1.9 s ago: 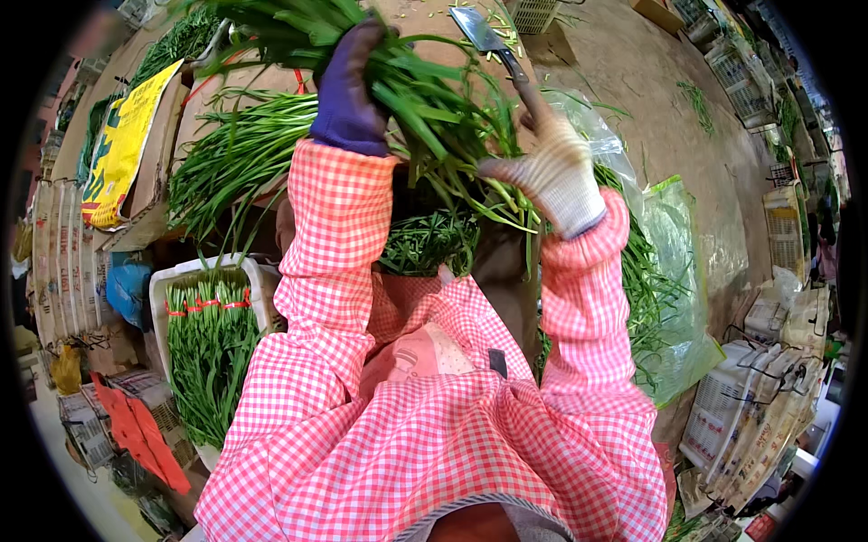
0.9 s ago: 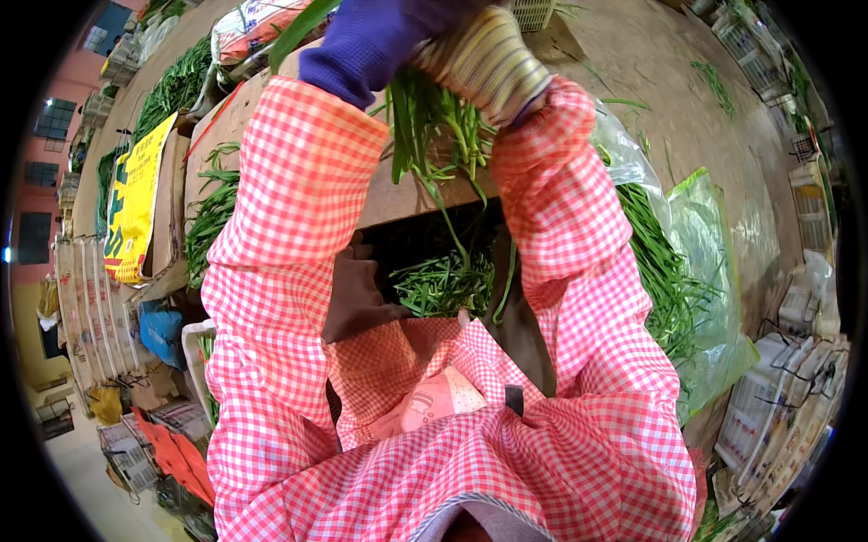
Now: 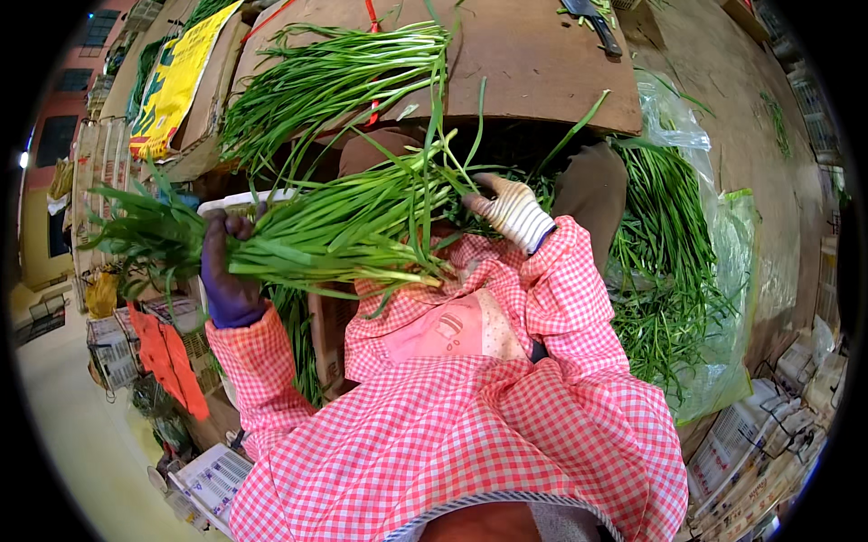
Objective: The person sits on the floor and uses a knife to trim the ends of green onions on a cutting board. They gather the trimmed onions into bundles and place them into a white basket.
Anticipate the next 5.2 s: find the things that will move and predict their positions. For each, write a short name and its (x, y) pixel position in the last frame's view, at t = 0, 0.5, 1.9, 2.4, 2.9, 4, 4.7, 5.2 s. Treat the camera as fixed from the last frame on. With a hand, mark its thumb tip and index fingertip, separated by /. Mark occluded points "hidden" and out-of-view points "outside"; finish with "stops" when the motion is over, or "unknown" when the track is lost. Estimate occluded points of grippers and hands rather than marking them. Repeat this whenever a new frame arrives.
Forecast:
bunch of green onions: (312, 233) (317, 238) (349, 238) (361, 238) (359, 236) (370, 223) (366, 210) (374, 215)
left hand: (214, 222)/(223, 217) (225, 235)/(231, 220) (258, 228)/(261, 223) (267, 218)/(271, 215) (268, 216)/(277, 213) (295, 244)/(298, 231) (303, 230)/(304, 217) (308, 238)/(309, 227)
right hand: (467, 198)/(482, 177) (450, 179)/(462, 176) (477, 163)/(487, 138) (480, 125)/(481, 121) (486, 153)/(488, 149) (476, 194)/(488, 179) (453, 188)/(461, 178) (509, 160)/(513, 170)

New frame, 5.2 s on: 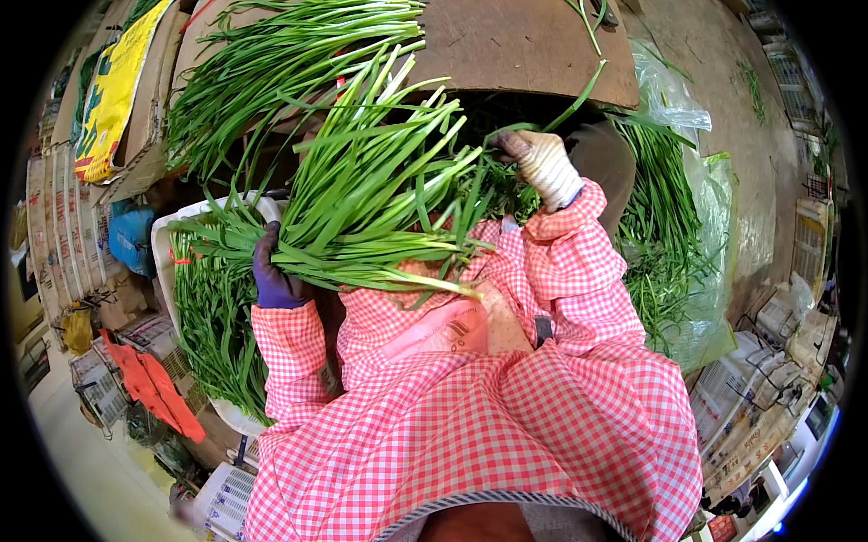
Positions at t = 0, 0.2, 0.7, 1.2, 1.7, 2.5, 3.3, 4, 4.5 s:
bunch of green onions: (346, 206) (347, 205) (351, 205) (349, 200) (346, 187) (346, 178) (344, 184) (343, 175) (343, 176)
left hand: (276, 243)/(276, 229) (278, 242)/(279, 230) (274, 235)/(279, 222) (277, 239)/(289, 217) (276, 239)/(289, 216) stops
right hand: (497, 136)/(498, 144) (442, 127)/(451, 129) (527, 124)/(526, 125) (495, 201)/(501, 168) (485, 172)/(480, 164) (477, 198)/(476, 177) (509, 213)/(506, 190) (512, 260)/(521, 236) (540, 224)/(543, 217)

